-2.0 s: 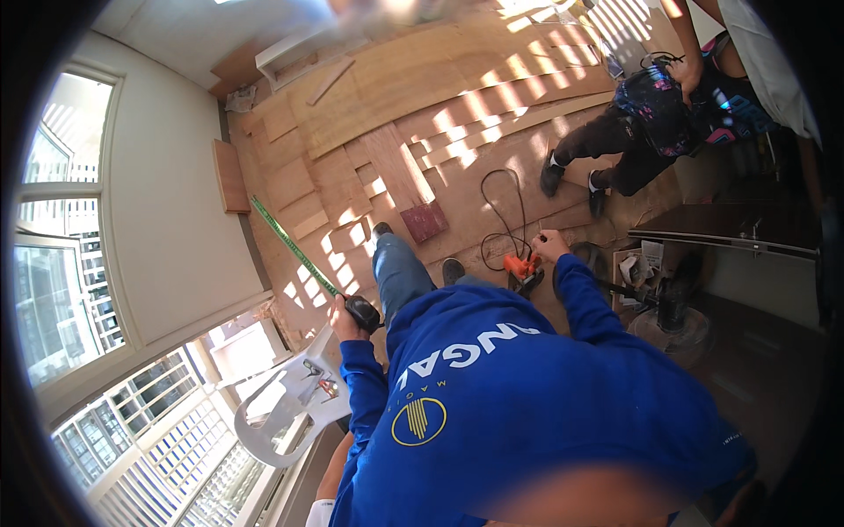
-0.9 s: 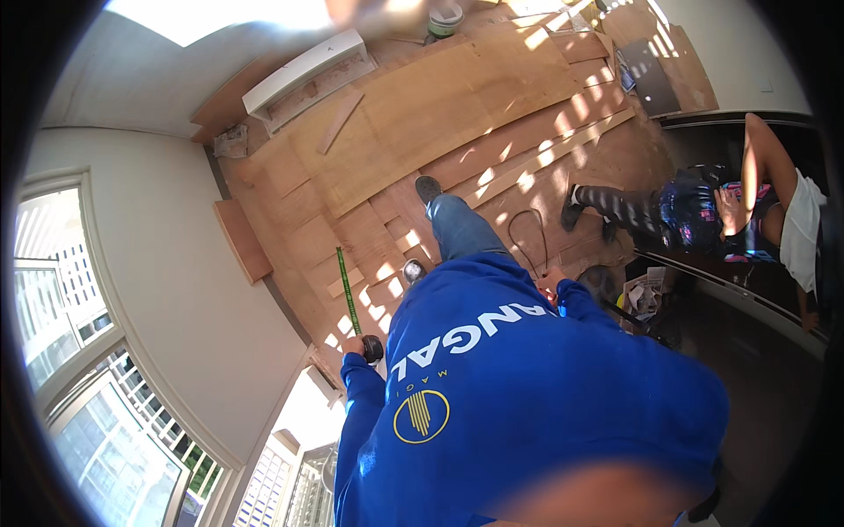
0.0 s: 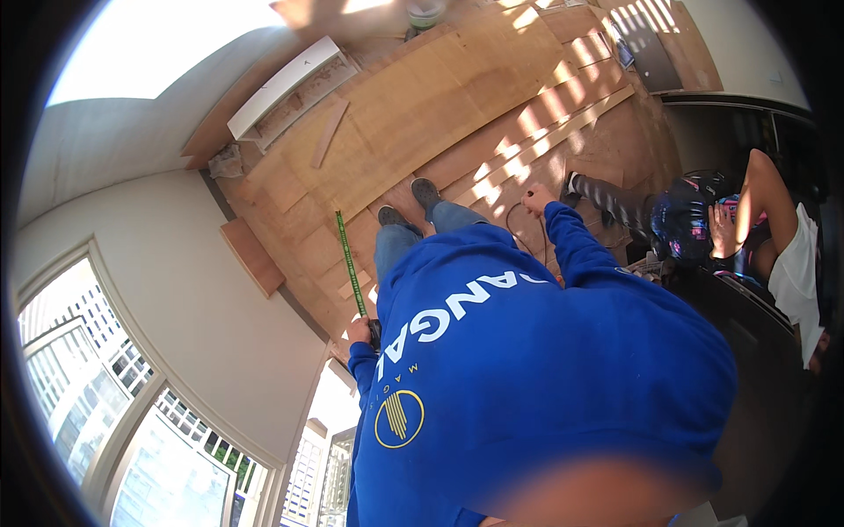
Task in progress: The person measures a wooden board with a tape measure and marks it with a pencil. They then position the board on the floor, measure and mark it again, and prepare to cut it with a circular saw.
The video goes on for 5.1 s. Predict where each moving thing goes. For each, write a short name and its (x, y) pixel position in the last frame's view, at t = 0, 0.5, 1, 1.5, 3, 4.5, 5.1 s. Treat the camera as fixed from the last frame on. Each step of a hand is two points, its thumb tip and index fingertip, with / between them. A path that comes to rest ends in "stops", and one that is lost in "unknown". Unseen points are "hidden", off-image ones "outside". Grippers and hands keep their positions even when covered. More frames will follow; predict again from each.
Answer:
black tape measure with green blade: (373, 331) (336, 316) (333, 302) (326, 290) (362, 312) (366, 318) (415, 312)
black pencil with yellow end: (529, 194) (522, 197) hidden hidden hidden hidden (448, 77)
left hand: (366, 316)/(367, 321) (327, 296)/(328, 302) (337, 293)/(332, 297) (328, 276)/(326, 282) (356, 298)/(354, 299) (354, 301)/(357, 306) (393, 302)/(401, 306)
right hand: (522, 198)/(525, 202) (513, 201)/(513, 207) (510, 234)/(510, 233) (501, 222)/(499, 225) (512, 213)/(513, 216) (494, 217)/(502, 216) (447, 90)/(451, 92)

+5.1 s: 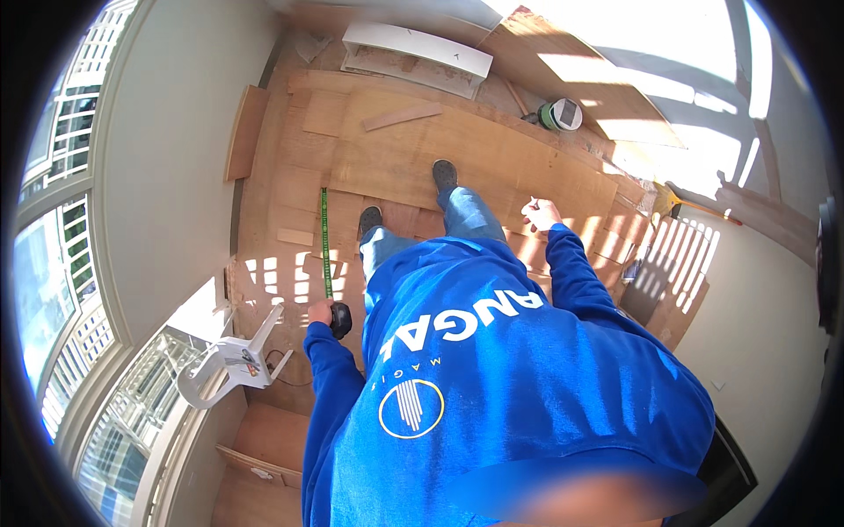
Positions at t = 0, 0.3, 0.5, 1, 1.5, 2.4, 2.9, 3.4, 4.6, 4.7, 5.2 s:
black tape measure with green blade: (339, 319) (398, 337) (423, 340) (435, 313) (484, 299) (550, 229) (544, 244) (586, 222) (556, 255) (562, 249) (580, 242)
black pencil with yellow end: (534, 203) (553, 149) (528, 139) (450, 112) hidden hidden hidden (449, 84) (452, 113) (466, 105) (462, 79)
left hand: (331, 297)/(332, 304) (386, 320)/(387, 325) (415, 327)/(414, 331) (412, 307)/(418, 307) (471, 304)/(474, 302) (531, 233)/(538, 232) (522, 255)/(526, 250) (563, 225)/(570, 222) (523, 259)/(533, 253) (531, 254)/(542, 249) (547, 246)/(560, 243)
right hand: (524, 210)/(524, 213) (543, 158)/(546, 161) (524, 137)/(527, 141) (450, 123)/(454, 127) (427, 116)/(432, 117) (421, 81)/(425, 81) (417, 98)/(421, 95) (457, 89)/(461, 88) (464, 122)/(457, 114) (477, 116)/(464, 103) (470, 87)/(473, 79)

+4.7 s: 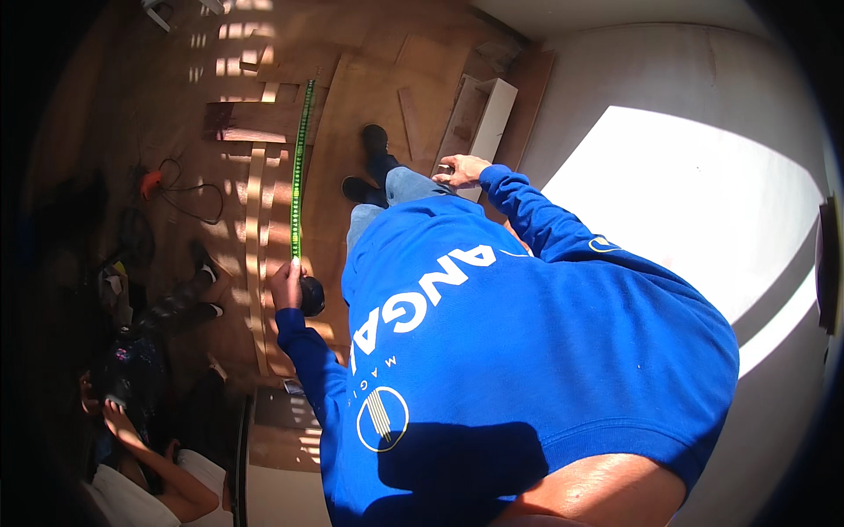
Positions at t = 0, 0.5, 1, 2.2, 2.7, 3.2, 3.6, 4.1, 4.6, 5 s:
black tape measure with green blade: (310, 295) (322, 314) (314, 182) (289, 171) (293, 170) (295, 171) (314, 168) (315, 169) (320, 171) (328, 169)
black pencil with yellow end: (443, 169) (461, 169) (427, 136) (391, 91) (391, 89) (409, 88) hidden hidden hidden (426, 89)
short narrow plywood strip: (409, 123) (409, 123) (409, 123) (359, 107) (361, 106) (371, 100) (406, 92) stops
left hand: (295, 261)/(303, 272) (305, 279)/(313, 292) (300, 158)/(306, 167) (275, 150)/(280, 156) (280, 149)/(285, 155) (288, 148)/(293, 155) (310, 146)/(312, 156) (309, 146)/(311, 155) (312, 149)/(313, 157) (318, 149)/(316, 157)
right hand: (434, 179)/(443, 168) (454, 177)/(461, 180) (418, 144)/(431, 140) (373, 105)/(358, 98) (373, 104)/(358, 99) (390, 99)/(376, 90) (427, 98)/(419, 84) stops

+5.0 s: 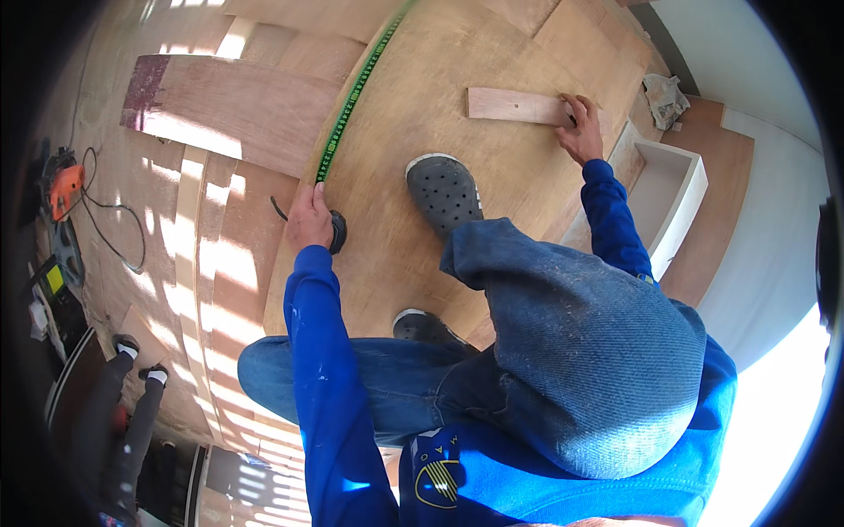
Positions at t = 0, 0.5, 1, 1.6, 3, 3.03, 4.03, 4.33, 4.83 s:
black tape measure with green blade: (335, 232) (327, 246) (330, 246) (330, 244) (304, 259) (305, 260) (319, 250) (323, 248) (332, 253)
black pencil with yellow end: (571, 116) (408, 138) (366, 182) (358, 178) (459, 112) (457, 111) (502, 91) (401, 146) (386, 95)
short narrow plywood strip: (534, 108) (535, 111) (535, 111) (535, 111) (458, 115) (456, 116) (472, 103) (477, 98) (477, 98)
left hand: (318, 184)/(314, 199) (307, 202)/(305, 215) (306, 205)/(305, 215) (306, 206)/(305, 218) (294, 211)/(291, 228) (294, 212)/(291, 228) (303, 205)/(300, 220) (305, 203)/(303, 221) (319, 208)/(319, 221)
right hand: (566, 124)/(565, 96) (412, 123)/(405, 141) (358, 188)/(360, 182) (337, 191)/(333, 192) (467, 134)/(446, 100) (463, 134)/(441, 100) (490, 105)/(482, 78) (384, 150)/(370, 134) (372, 92)/(356, 79)

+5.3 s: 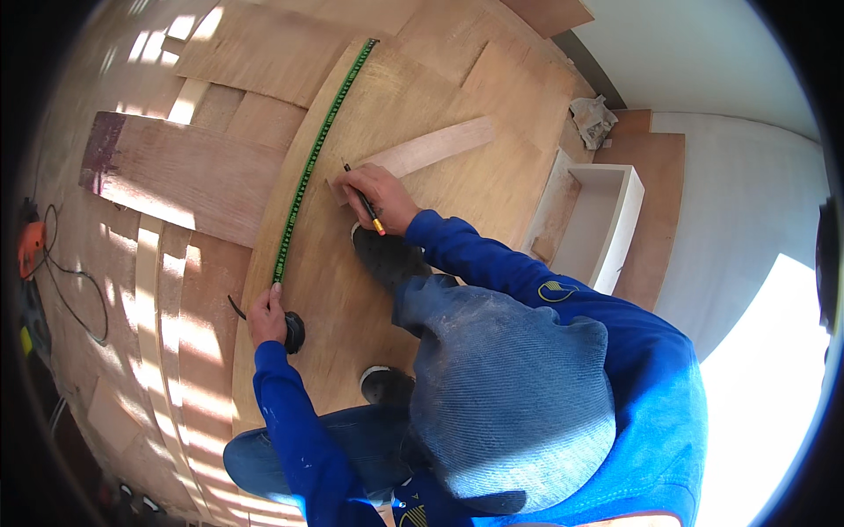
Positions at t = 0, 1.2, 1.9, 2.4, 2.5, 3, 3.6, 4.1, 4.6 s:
black pencil with yellow end: (364, 200) (286, 208) (286, 208) (287, 213) stops
right hand: (350, 196)/(342, 186) (279, 235)/(277, 230) (285, 238)/(284, 235) (286, 242)/(285, 236) stops

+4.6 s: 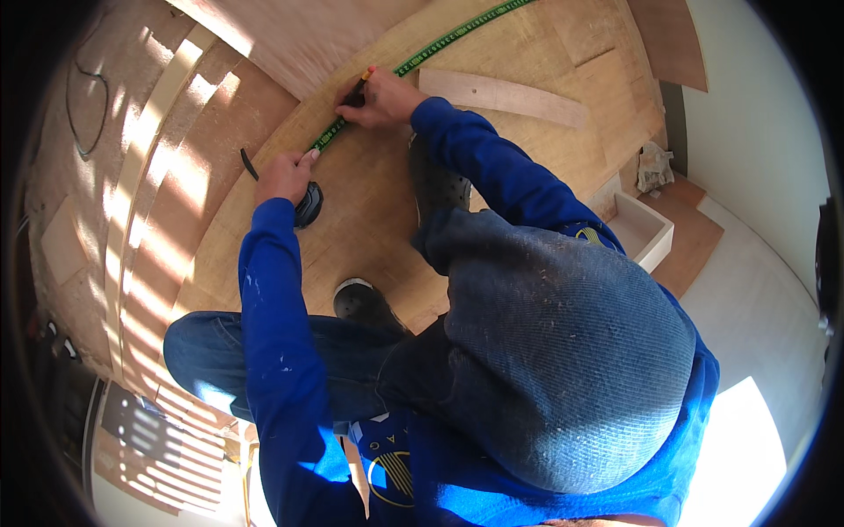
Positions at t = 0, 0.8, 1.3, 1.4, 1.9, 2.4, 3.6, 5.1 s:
black tape measure with green blade: (307, 204) (307, 205) (306, 205) (307, 206) (283, 186) (213, 278) (316, 455) (310, 497)
black pencil with yellow end: (357, 87) (356, 88) (481, 9) (516, 17) (516, 109) (623, 262) (564, 358) hidden
short narrow plywood strip: (504, 95) (504, 95) (504, 95) (504, 95) (500, 97) (648, 193) (563, 358) (565, 373)
left hand: (317, 152)/(302, 166) (317, 152)/(303, 167) (315, 151)/(303, 169) (314, 152)/(301, 173) (299, 121)/(288, 152) (210, 159)/(211, 213) (298, 400)/(306, 422) (282, 463)/(294, 478)
right hand: (335, 113)/(337, 105) (339, 112)/(341, 106) outside (480, 1)/outside (506, 116)/(509, 80) (606, 241)/(639, 221) (549, 360)/(568, 343) (549, 375)/(567, 349)

